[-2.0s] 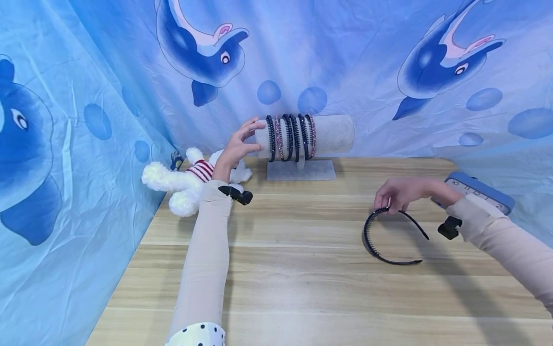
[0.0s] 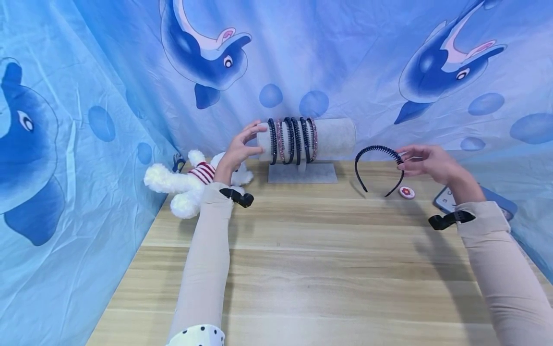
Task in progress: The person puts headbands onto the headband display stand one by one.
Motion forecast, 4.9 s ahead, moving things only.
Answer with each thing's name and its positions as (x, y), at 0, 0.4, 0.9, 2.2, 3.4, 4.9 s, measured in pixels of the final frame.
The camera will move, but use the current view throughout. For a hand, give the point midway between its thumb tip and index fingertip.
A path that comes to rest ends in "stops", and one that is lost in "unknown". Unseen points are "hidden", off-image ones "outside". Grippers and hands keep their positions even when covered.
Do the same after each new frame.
black toothed headband: (378, 148) (379, 137) (379, 123) (361, 130) (354, 132) (347, 135)
right hand: (396, 159) (393, 151) (384, 137) (360, 130) (355, 129) (342, 124)

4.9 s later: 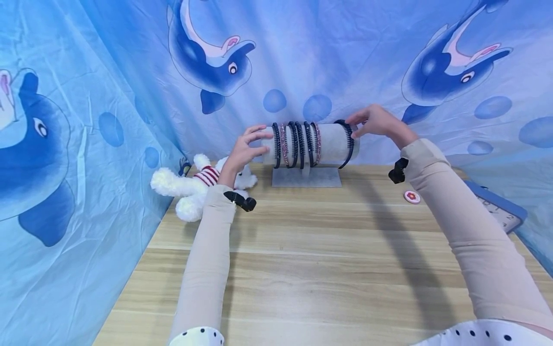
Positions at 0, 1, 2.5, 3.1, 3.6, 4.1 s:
black toothed headband: (350, 138) (346, 139) (327, 141) stops
right hand: (346, 128) (341, 128) (323, 130) stops

